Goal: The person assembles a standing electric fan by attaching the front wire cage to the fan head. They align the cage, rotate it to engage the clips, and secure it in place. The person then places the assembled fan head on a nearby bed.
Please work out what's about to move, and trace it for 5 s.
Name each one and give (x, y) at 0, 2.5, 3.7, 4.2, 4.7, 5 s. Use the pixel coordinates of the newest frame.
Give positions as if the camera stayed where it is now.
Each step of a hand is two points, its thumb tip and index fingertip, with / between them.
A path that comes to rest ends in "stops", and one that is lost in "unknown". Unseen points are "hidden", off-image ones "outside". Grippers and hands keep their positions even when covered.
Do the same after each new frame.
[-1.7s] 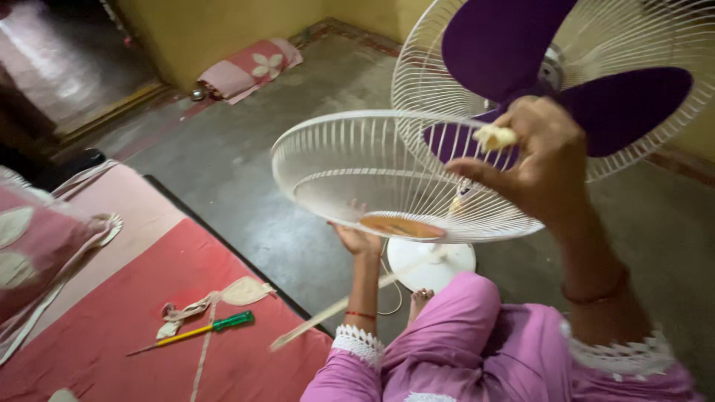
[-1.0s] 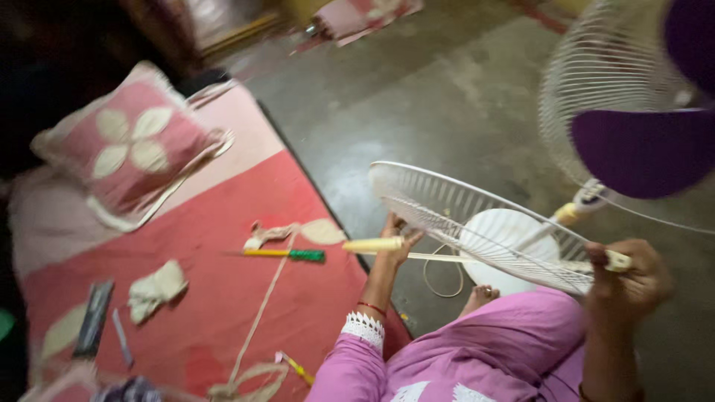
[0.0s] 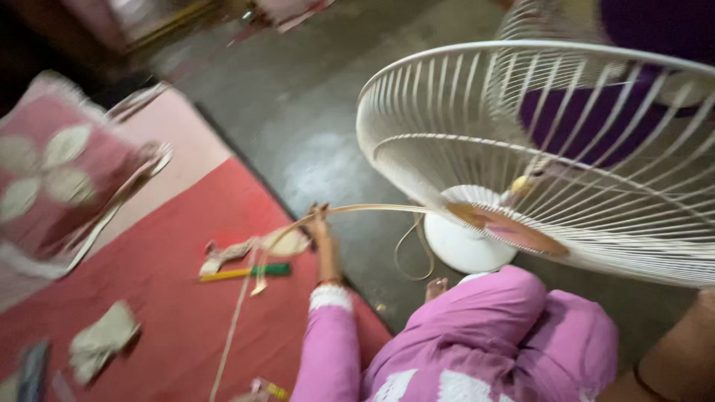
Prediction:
white wire front fan cage with yellow hub: (525, 184) (679, 70) (666, 67) (684, 64) (685, 69) (694, 65)
yellow plastic fan rim band: (374, 208) outside (484, 126) (498, 116) (501, 107) outside
left hand: (320, 202)/(313, 203) (472, 41)/(482, 29) (479, 4)/outside (469, 50)/outside outside outside
right hand: (646, 255)/(639, 273) outside unknown

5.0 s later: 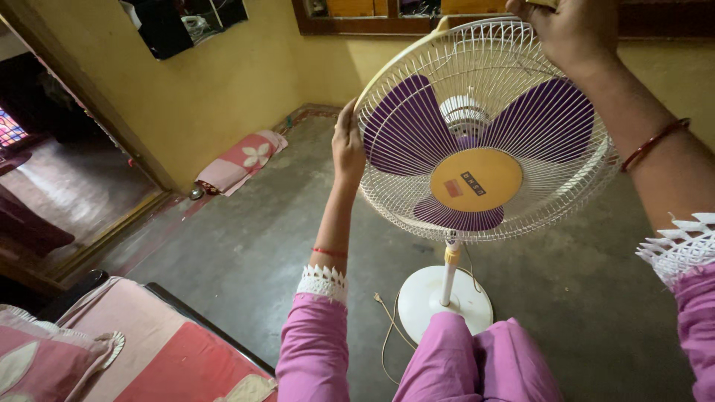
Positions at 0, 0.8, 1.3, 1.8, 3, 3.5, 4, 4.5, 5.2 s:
white wire front fan cage with yellow hub: (477, 159) (481, 161) (484, 161) (487, 161) (485, 170) (486, 170) (476, 172) (479, 166) (480, 164)
yellow plastic fan rim band: (391, 65) (439, 37) (580, 178) (454, 29) (525, 256) (423, 296) (376, 274) (372, 305) (372, 263)
left hand: (353, 114)/(354, 99) (397, 56)/(392, 56) (426, 40)/(422, 38) (435, 47)/(430, 39) (431, 54)/(426, 52) (432, 56)/(424, 55) (445, 57)/(436, 49) (446, 52)/(442, 27) (469, 69)/(462, 31)
right hand: (517, 9)/(522, 9) (524, 17)/(552, 34) (527, 12)/(551, 29) (528, 13)/(554, 34) (620, 66)/(635, 90) (548, 235)/(555, 229) (503, 249)/(507, 235) (511, 240)/(521, 226) (520, 232)/(543, 221)

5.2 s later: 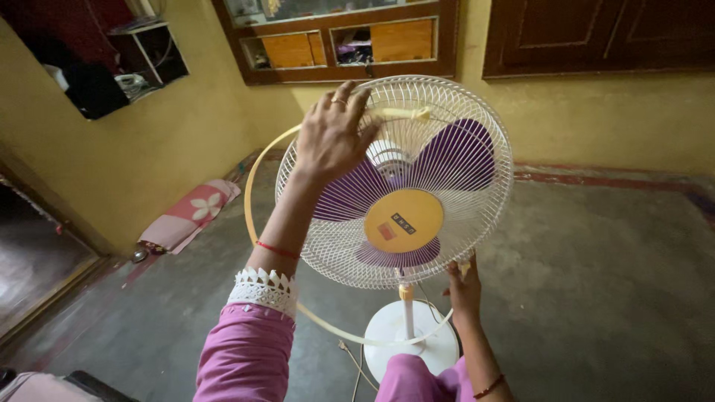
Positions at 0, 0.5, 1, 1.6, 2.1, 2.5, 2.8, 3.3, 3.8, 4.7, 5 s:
white wire front fan cage with yellow hub: (402, 201) (401, 197) (403, 197) (402, 197) (404, 198) (403, 196) (403, 197) (404, 196) (405, 203) outside outside
yellow plastic fan rim band: (307, 313) (312, 327) (318, 330) (317, 312) (316, 326) (312, 307) (309, 311) (319, 322) (323, 321) outside outside
left hand: (373, 118)/(362, 85) (404, 137)/(363, 81) (409, 137)/(369, 72) (396, 131)/(375, 85) (395, 118)/(383, 92) (389, 106)/(384, 89) (389, 104)/(382, 87) (390, 95)/(379, 85) (380, 102)/(374, 86) outside outside
right hand: (451, 261)/(473, 247) (449, 261)/(469, 246) (451, 261)/(472, 249) (453, 261)/(475, 247) (456, 263)/(456, 261) (456, 262)/(458, 260) (456, 263)/(463, 257) (456, 260)/(461, 256) (456, 267)/(456, 274) (384, 305)/(359, 312) (337, 365)/(327, 375)

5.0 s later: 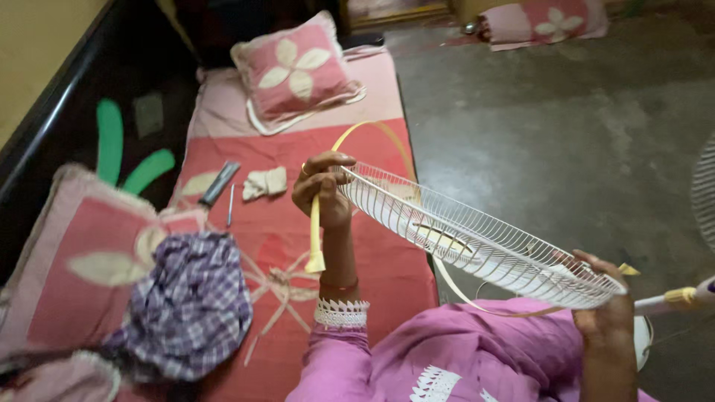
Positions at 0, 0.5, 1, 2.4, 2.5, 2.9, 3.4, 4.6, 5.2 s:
white wire front fan cage with yellow hub: (464, 240) (382, 218) (357, 173) (320, 208) stops
yellow plastic fan rim band: (402, 151) (336, 131) (301, 111) (399, 160) (411, 170) (429, 124) (445, 45) (360, 47) (313, 124)
left hand: (329, 179)/(344, 176) (257, 189)/(266, 191) (247, 204)/(247, 188) (332, 207)/(337, 207) (364, 218)/(373, 222) (451, 238)/(456, 255) (443, 241)/(463, 231) (270, 197)/(282, 195) (244, 242)/(241, 241)
right hand: (601, 260)/(579, 253) (514, 247)/(516, 224) (476, 160)/(475, 146) (421, 200)/(418, 202) (431, 202)/(426, 204) (382, 243)/(385, 231) (467, 211)/(497, 196) (463, 155)/(459, 160) (411, 204)/(415, 194)

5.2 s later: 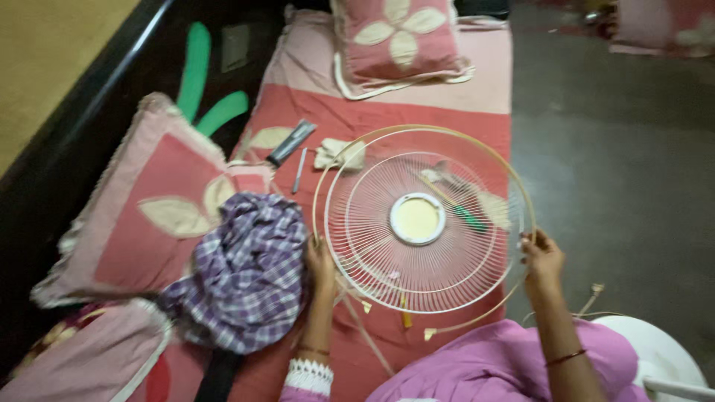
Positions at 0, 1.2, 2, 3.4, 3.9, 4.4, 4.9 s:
yellow plastic fan rim band: (430, 127) (429, 120) (445, 102) (440, 111) stops
left hand: (326, 241)/(322, 238) (349, 218)/(336, 212) (339, 213)/(328, 199) (349, 225)/(336, 216) (349, 224)/(335, 220) stops
right hand: (524, 241)/(529, 230) (465, 261)/(476, 245) (505, 254)/(520, 235) (483, 268)/(500, 251) stops

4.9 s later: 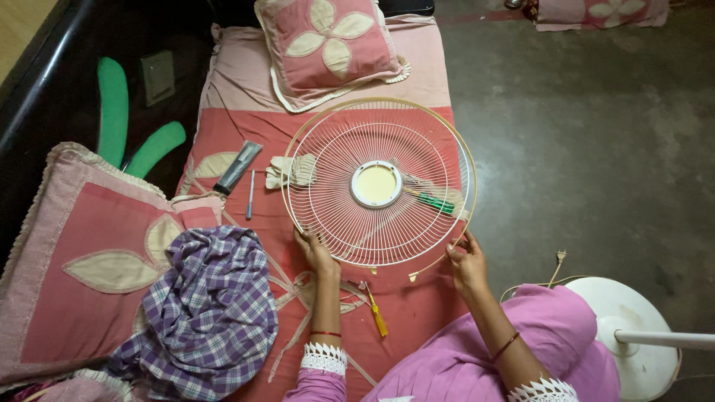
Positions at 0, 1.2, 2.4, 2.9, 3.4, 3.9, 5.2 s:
yellow plastic fan rim band: (382, 98) (373, 96) (368, 97) (367, 98) (367, 100) (369, 96) (377, 92)
left hand: (309, 232)/(294, 230) (309, 230)/(298, 223) (311, 233)/(302, 226) (312, 231)/(298, 225) (311, 232)/(302, 227) (318, 234)/(307, 237) (328, 233)/(317, 237)
right hand: (450, 247)/(463, 228) (437, 244)/(450, 226) (432, 243)/(438, 233) (433, 242)/(440, 232) (432, 243)/(439, 234) (429, 244)/(435, 236) (419, 246)/(429, 239)

